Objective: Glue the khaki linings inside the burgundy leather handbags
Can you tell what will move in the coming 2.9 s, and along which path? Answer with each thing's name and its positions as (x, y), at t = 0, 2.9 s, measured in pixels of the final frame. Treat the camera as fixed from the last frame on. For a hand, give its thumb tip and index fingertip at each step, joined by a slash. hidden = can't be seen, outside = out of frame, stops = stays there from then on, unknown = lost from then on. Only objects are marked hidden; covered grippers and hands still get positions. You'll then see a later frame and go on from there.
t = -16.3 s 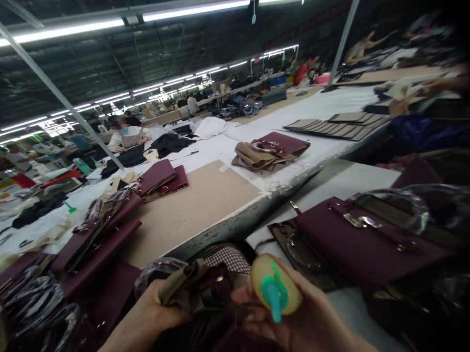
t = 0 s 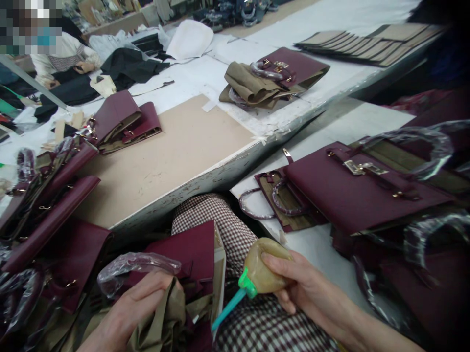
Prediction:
glue squeeze bottle with green nozzle: (264, 268) (246, 251)
right hand: (263, 255)/(255, 264) (245, 221)/(222, 249)

